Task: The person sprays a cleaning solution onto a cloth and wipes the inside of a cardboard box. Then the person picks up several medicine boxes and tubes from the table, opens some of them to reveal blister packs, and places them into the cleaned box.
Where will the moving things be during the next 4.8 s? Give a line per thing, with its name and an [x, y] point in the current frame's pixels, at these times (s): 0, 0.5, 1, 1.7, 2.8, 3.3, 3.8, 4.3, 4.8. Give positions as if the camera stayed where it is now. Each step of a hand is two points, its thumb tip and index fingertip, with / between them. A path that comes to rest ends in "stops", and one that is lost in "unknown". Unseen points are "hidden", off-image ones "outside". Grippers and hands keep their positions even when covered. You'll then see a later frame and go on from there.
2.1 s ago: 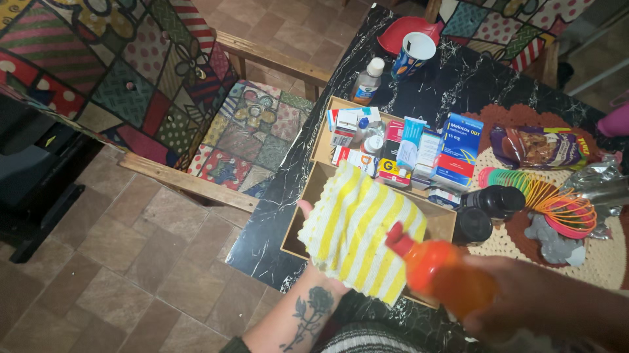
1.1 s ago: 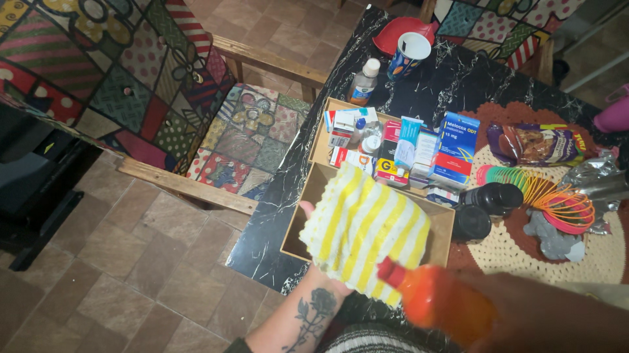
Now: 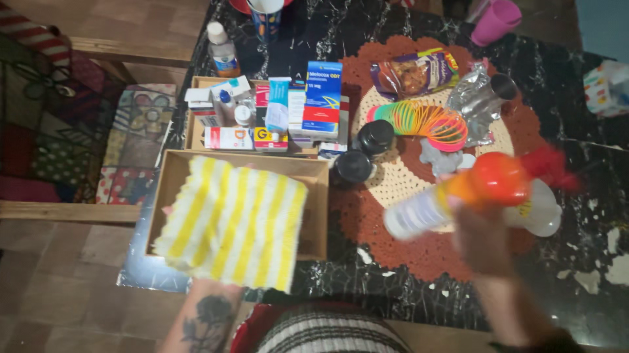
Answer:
yellow and white striped cloth: [234, 224] [246, 249] [278, 245] [290, 234] [299, 215] [249, 210] [242, 198] [264, 181] [252, 222]
orange spray bottle with red nozzle: [472, 193] [429, 182] stops
deep stained cardboard box: [310, 208] [310, 208] [310, 208] [310, 208] [310, 208] [265, 203] [256, 193] [255, 197] [260, 199]
left hand: [174, 196]/[214, 180] [226, 215]/[244, 223] [193, 219]/[258, 195] [229, 212]/[244, 197] [271, 261]/[274, 249] [190, 208]/[177, 178] [188, 205]/[176, 175] [181, 214]/[164, 177] [184, 214]/[179, 181]
right hand: [446, 203]/[455, 176] [414, 229]/[424, 214] [320, 231]/[305, 210] [322, 219]/[313, 212] [312, 205]/[305, 181] [249, 221]/[246, 222] [228, 224]/[222, 223] [277, 196]/[255, 181] [257, 219]/[252, 224]

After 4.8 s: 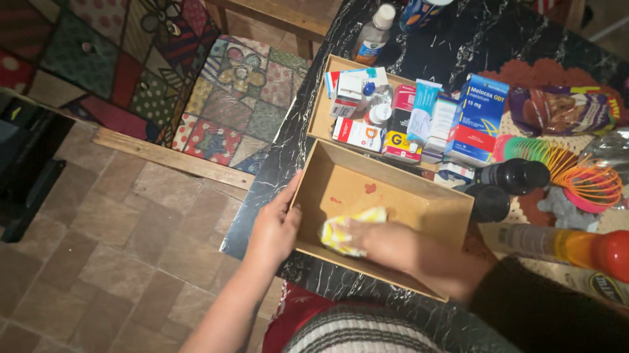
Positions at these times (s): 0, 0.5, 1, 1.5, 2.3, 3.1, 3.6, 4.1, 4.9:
yellow and white striped cloth: [350, 230] [343, 190] [394, 212] [329, 211] [308, 230] [308, 233] [412, 208] [335, 186] [401, 188]
deep stained cardboard box: [381, 216] [382, 210] [380, 205] [383, 208] [386, 216] [384, 218] [371, 228] [376, 226] [378, 227]
left hand: [294, 208]/[297, 171] [296, 212]/[297, 174] [294, 209]/[297, 168] [302, 204]/[295, 169] [305, 213]/[300, 181] [304, 210]/[301, 179] [297, 223]/[285, 161] [296, 213]/[302, 155] [297, 218]/[301, 159]
right hand: [359, 231]/[347, 231] [329, 214]/[322, 207] [391, 243]/[398, 217] [332, 208]/[324, 199] [306, 229]/[305, 224] [304, 236]/[298, 237] [416, 205]/[411, 191] [345, 181]/[341, 172] [386, 176]/[388, 168]

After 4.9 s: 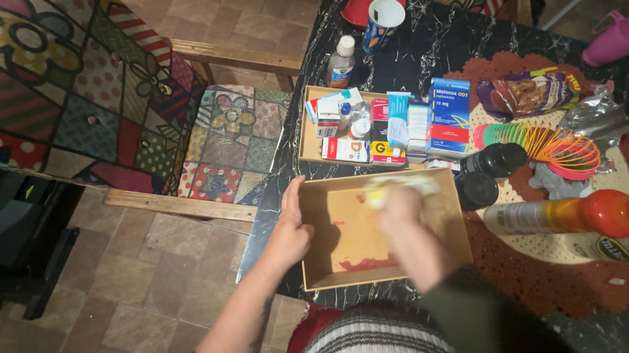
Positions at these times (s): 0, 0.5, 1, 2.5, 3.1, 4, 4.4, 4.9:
yellow and white striped cloth: [397, 189] [380, 187] [329, 189] [432, 200] [426, 180] [403, 245] [421, 266] [371, 264]
deep stained cardboard box: [383, 229] [384, 229] [386, 228] [365, 223] [363, 224] [370, 219] [376, 219] [376, 231]
left hand: [306, 232]/[301, 178] [304, 229]/[300, 176] [316, 220]/[303, 176] [393, 270]/[401, 262] [393, 272]/[396, 266] [398, 266]/[397, 264] [374, 268]/[338, 261] [344, 265]/[281, 232]
right hand: [382, 180]/[382, 173] [376, 179]/[377, 180] [313, 188]/[309, 184] [432, 230]/[431, 227] [408, 211]/[406, 204] [405, 239]/[396, 228] [411, 261]/[403, 259] [343, 252]/[342, 252]

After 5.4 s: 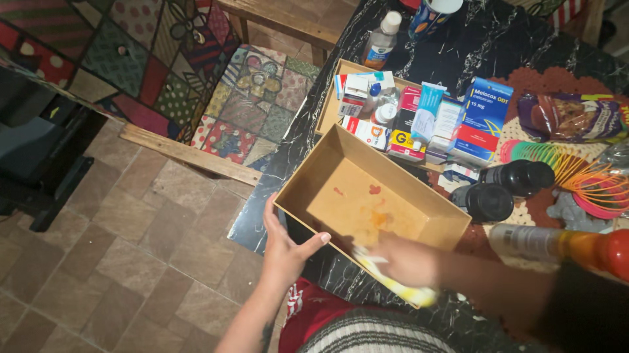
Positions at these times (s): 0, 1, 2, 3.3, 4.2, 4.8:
yellow and white striped cloth: [393, 279] [375, 268] [395, 213] [485, 230] [453, 182] [614, 225]
deep stained cardboard box: [371, 212] [375, 219] [371, 217] [368, 232] [352, 232] [381, 209]
left hand: [329, 238]/[277, 193] [328, 239]/[276, 193] [327, 239]/[271, 195] [290, 246]/[290, 228] [292, 273]/[252, 232] [355, 219]/[352, 221]
right hand: [377, 266]/[365, 263] [368, 252]/[343, 246] [400, 205]/[380, 190] [503, 234]/[485, 202] [467, 177]/[466, 156] [552, 237]/[564, 207]

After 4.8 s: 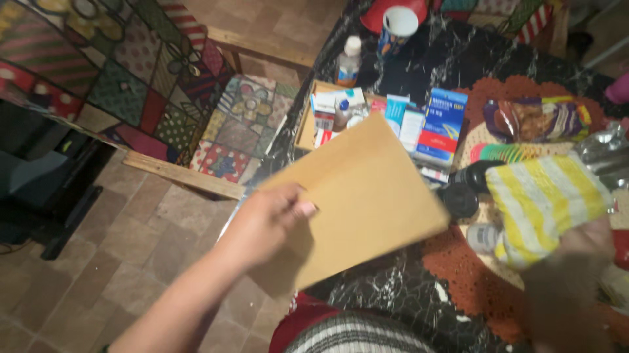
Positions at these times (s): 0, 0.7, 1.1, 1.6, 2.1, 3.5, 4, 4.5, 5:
yellow and white striped cloth: [544, 204] [320, 112] [322, 256] [327, 115] [353, 296] [359, 159] [364, 167] [438, 243] [444, 212]
deep stained cardboard box: [344, 204] [340, 202] [335, 199] [341, 209] [338, 214] [337, 226] [333, 217] [342, 206] [334, 206]
left hand: [312, 211]/[311, 214] [306, 194]/[317, 182] [293, 192]/[308, 191] [298, 196]/[311, 178] [301, 198]/[307, 183] [255, 218]/[275, 234] [249, 200]/[266, 229] [292, 186]/[278, 168] [324, 122]/[309, 151]
right hand: [494, 220]/[502, 191] [339, 156]/[321, 119] [353, 282]/[326, 265] [346, 152]/[322, 126] [379, 335]/[365, 326] [380, 200]/[365, 169] [372, 211]/[363, 190] [443, 248]/[426, 220] [463, 218]/[461, 199]

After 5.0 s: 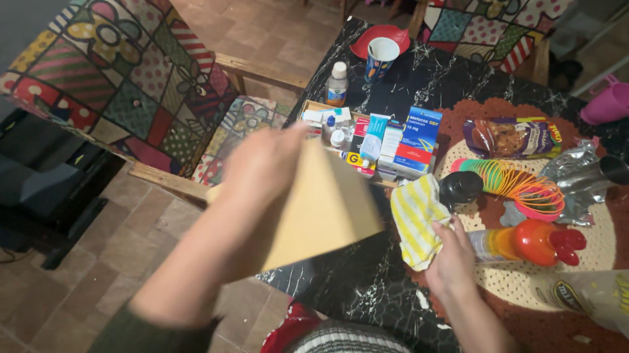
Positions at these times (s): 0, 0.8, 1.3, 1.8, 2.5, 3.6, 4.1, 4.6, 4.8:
yellow and white striped cloth: [419, 220] [238, 269] [284, 217] [390, 243] [458, 174] [423, 277] [465, 276] [422, 250] [408, 235]
deep stained cardboard box: [310, 206] [322, 227] [299, 237] [298, 234] [343, 191] [323, 203] [308, 232] [318, 230] [320, 233]
left hand: [298, 130]/[289, 157] [221, 224]/[233, 251] [204, 230]/[227, 247] [241, 196]/[238, 185] [272, 178]/[272, 197] [319, 226]/[289, 230] [345, 293]/[321, 288] [345, 296]/[323, 288] [340, 297]/[333, 275]
right hand: [435, 225]/[434, 207] [270, 286]/[257, 265] [284, 248]/[274, 220] [409, 242]/[392, 230] [475, 177]/[470, 145] [451, 235]/[431, 214] [496, 276]/[469, 260] [415, 264]/[423, 231] [394, 243]/[408, 206]

